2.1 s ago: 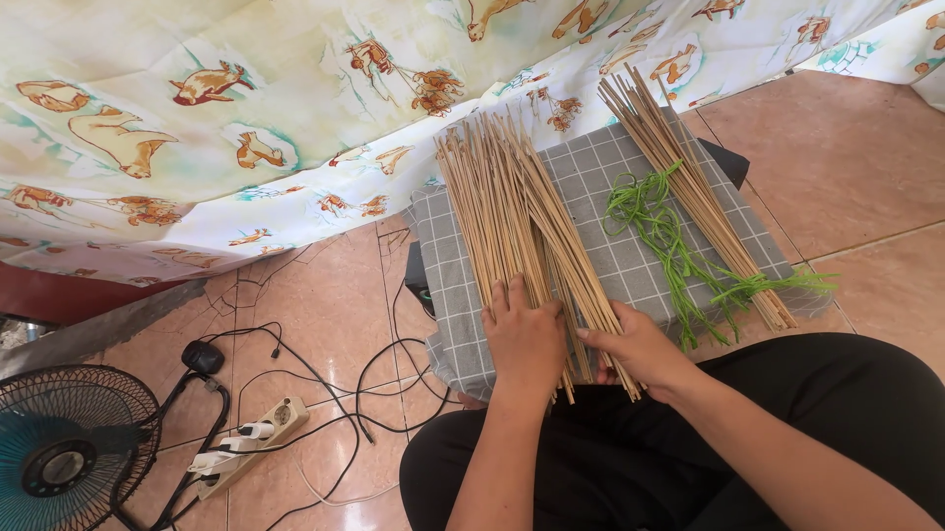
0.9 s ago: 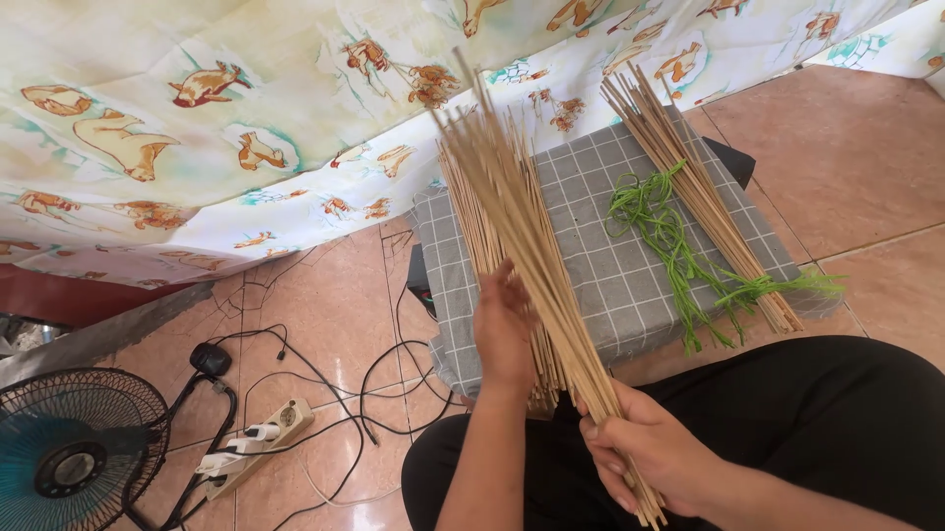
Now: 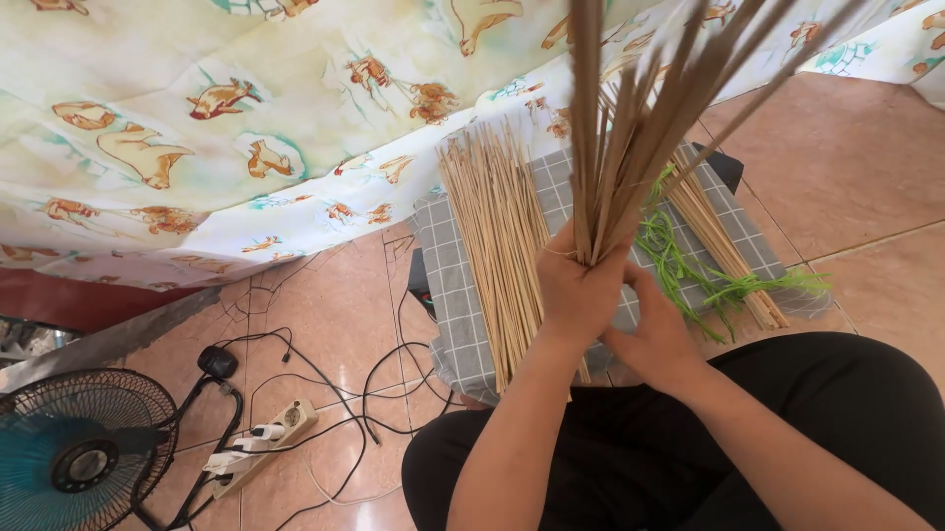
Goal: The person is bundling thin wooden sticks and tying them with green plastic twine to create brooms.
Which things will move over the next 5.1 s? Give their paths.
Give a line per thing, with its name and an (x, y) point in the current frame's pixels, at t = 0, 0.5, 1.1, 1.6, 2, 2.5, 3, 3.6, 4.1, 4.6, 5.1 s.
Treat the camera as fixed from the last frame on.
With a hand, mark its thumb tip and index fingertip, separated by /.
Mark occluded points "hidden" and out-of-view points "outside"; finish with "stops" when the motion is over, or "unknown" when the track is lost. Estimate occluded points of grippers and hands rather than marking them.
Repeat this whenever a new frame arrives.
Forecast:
bundle of thin wooden sticks: (620, 170) (541, 179) (555, 188) (585, 172) (610, 215) (556, 235) (549, 251) (555, 251) (569, 261) (597, 249) (481, 247)
left hand: (632, 225)/(631, 237) (625, 228)/(630, 263) (651, 255)/(647, 286) (633, 224)/(636, 270) (655, 290)/(612, 250) (553, 318)/(545, 304) (550, 322)/(542, 299) (551, 324)/(537, 296) (547, 325)/(535, 298) (551, 310)/(528, 296) (553, 277)/(580, 266)
right hand: (589, 323)/(618, 266) (590, 336)/(616, 263) (592, 333)/(591, 305) (585, 319)/(596, 261) (595, 371)/(597, 369) (605, 344)/(609, 327) (571, 356)/(582, 336) (575, 355)/(581, 337) (601, 359)/(592, 353) (644, 355)/(636, 355) (604, 385)/(599, 384)

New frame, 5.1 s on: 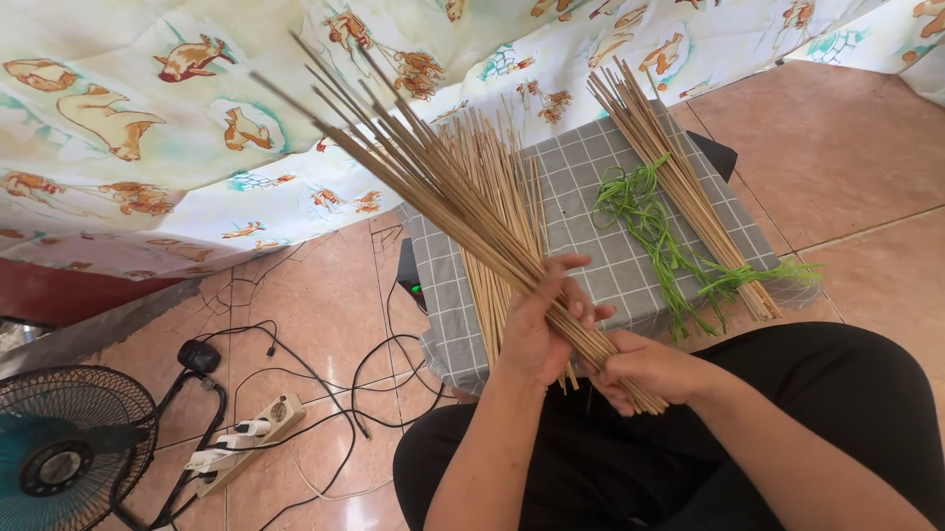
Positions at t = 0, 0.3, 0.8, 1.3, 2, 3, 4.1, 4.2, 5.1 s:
bundle of thin wooden sticks: (480, 236) (522, 184) (580, 178) (633, 191) (574, 207) (569, 235) (539, 200) (562, 185) (576, 180)
left hand: (555, 266)/(582, 256) (623, 261)/(606, 243) (640, 255)/(626, 246) (657, 271)/(642, 273) (555, 286)/(537, 253) (546, 316)/(525, 278) (604, 254)/(604, 258) (619, 242)/(625, 256) (656, 254)/(635, 271)
right hand: (604, 378)/(599, 377) (581, 353)/(576, 355) (575, 344)/(570, 349) (580, 340)/(577, 348) (581, 326)/(588, 354) (580, 347)/(591, 348) (584, 340)/(595, 358) (583, 339)/(592, 353) (581, 332)/(581, 320)

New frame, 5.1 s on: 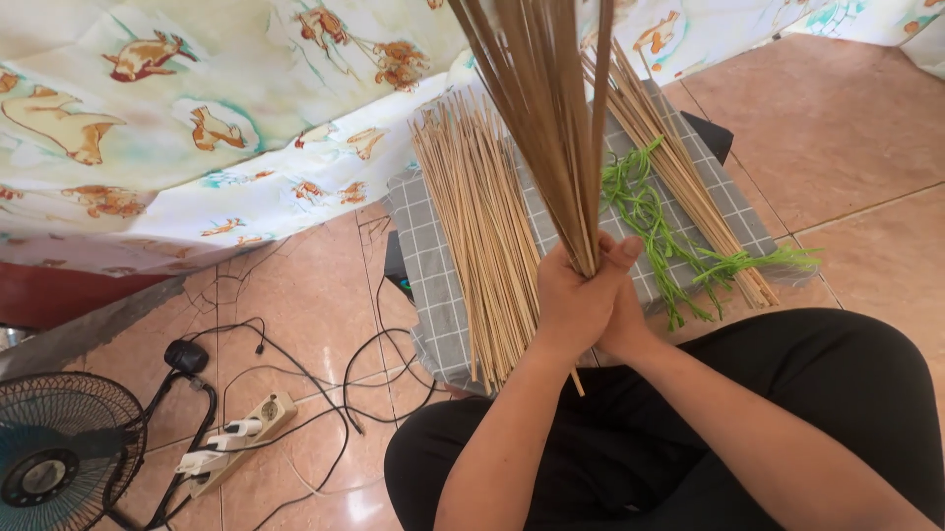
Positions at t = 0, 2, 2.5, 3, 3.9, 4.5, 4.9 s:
bundle of thin wooden sticks: (561, 162) (378, 161) (366, 161) (481, 162) (457, 171) (474, 208) (459, 295)
green plastic twine strand: hidden (679, 140) (727, 161) (622, 242) (820, 288) (855, 282) (853, 283)
left hand: (642, 240)/(620, 259) (473, 220)/(481, 223) (468, 217)/(482, 234) (551, 236)/(557, 251) (564, 240)/(578, 284) (587, 276)/(527, 215) (567, 319)/(559, 317)
right hand: (569, 320)/(569, 308) (762, 134)/(746, 105) unknown

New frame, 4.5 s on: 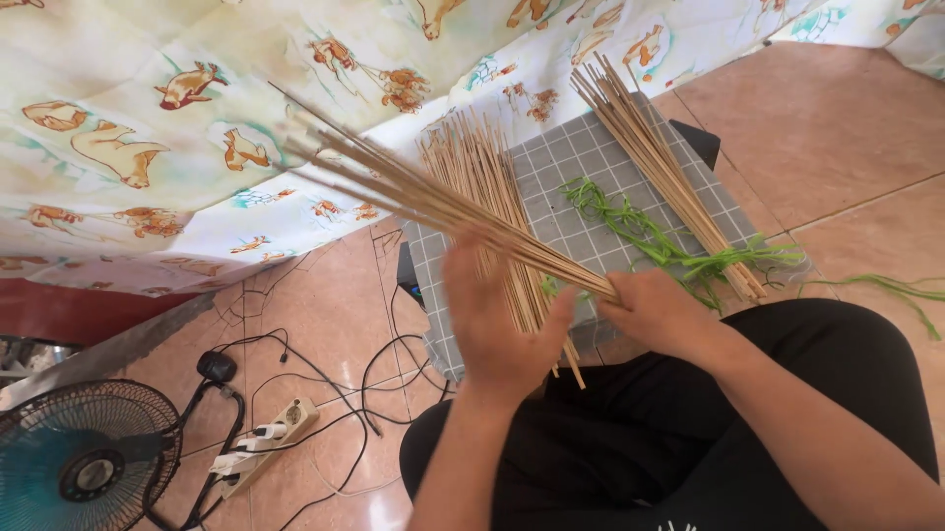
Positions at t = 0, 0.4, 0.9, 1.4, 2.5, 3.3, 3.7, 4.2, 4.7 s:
bundle of thin wooden sticks: (472, 224) (461, 307) (448, 391) (484, 421) (488, 433) (400, 396) (424, 391) (388, 372) (390, 375)
green plastic twine strand: (834, 282) (835, 283) (829, 290) (581, 273) (596, 264) (606, 270) (662, 354) (641, 355) (663, 356)
left hand: (572, 282)/(514, 228) (565, 326)/(558, 325) (571, 332)/(546, 348) (591, 308)/(578, 285) (610, 340)/(579, 304) (557, 331)/(556, 314) (603, 352)/(587, 339) (565, 343)/(555, 351) (577, 335)/(563, 352)
right hand: (598, 303)/(627, 312) (608, 330)/(614, 312) (651, 296)/(613, 259) (614, 281)/(607, 278) (599, 305)/(598, 284) (651, 362)/(641, 349) (646, 285)/(643, 270) (698, 351)/(670, 332) (734, 408)/(733, 400)

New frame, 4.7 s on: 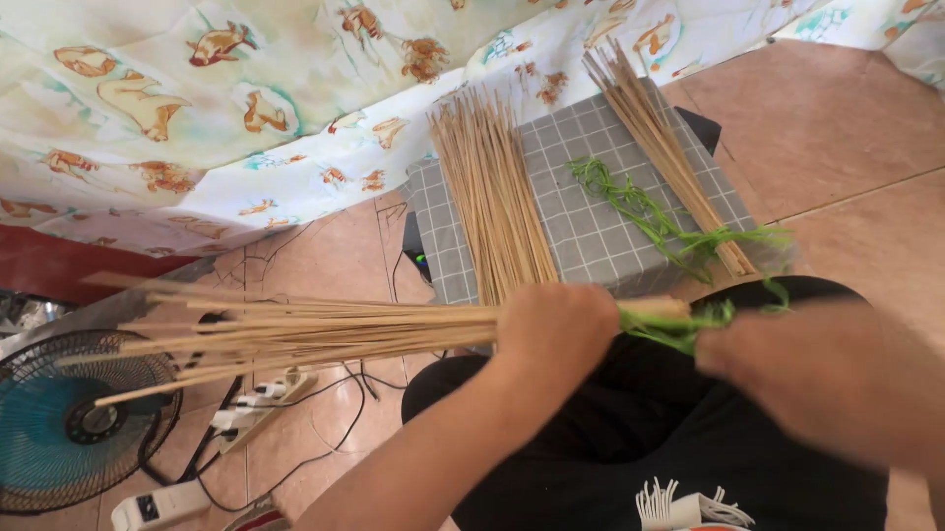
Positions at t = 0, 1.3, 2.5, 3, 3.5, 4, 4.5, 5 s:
bundle of thin wooden sticks: (406, 327) (442, 344) (388, 359) (415, 378) (502, 417) (563, 378) (577, 362) (577, 358)
green plastic twine strand: (664, 324) (672, 308) (614, 337) (610, 321) (609, 259) (607, 274) (597, 257) (610, 266)
left hand: (585, 302)/(571, 317) (583, 305)/(572, 302) (556, 319)/(548, 328) (556, 307)/(545, 313) (594, 283)/(576, 253) (594, 240)/(603, 277) (594, 231)/(593, 237) (596, 252)/(623, 226)
right hand: (727, 374)/(726, 369) (623, 369)/(611, 377) (677, 365)/(673, 366) (638, 395)/(634, 366) (625, 325)/(636, 337) (636, 284)/(620, 286) (635, 257)/(614, 233) (597, 255)/(589, 252)

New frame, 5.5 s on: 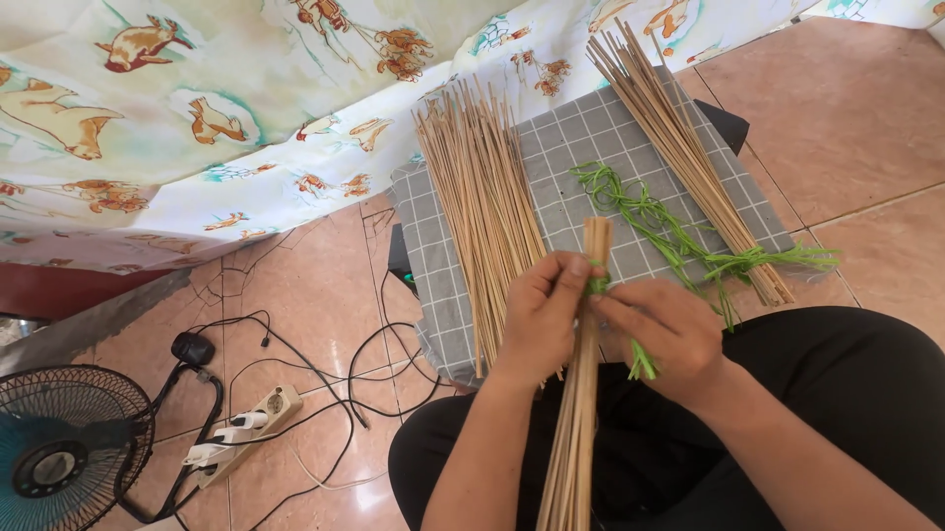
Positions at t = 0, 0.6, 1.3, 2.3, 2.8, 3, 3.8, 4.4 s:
bundle of thin wooden sticks: (579, 398) (590, 405) (591, 406) (587, 402) (574, 398) (572, 402) (838, 138) (749, 125)
green plastic twine strand: (598, 283) (619, 285) (617, 277) (609, 272) (586, 287) (582, 293) (943, 237) (810, 260)
left hand: (583, 258)/(602, 279) (612, 289)/(619, 281) (604, 278)/(611, 271) (590, 272)/(599, 284) (560, 263)/(543, 218) (546, 260)/(532, 217) (440, 243)/(437, 229) (505, 242)/(505, 228)
right hand: (604, 296)/(587, 299) (624, 267)/(612, 261) (630, 277)/(656, 232) (599, 278)/(607, 275) (645, 294)/(653, 321) (642, 300)/(653, 317) (933, 242)/outside (785, 194)/(788, 202)

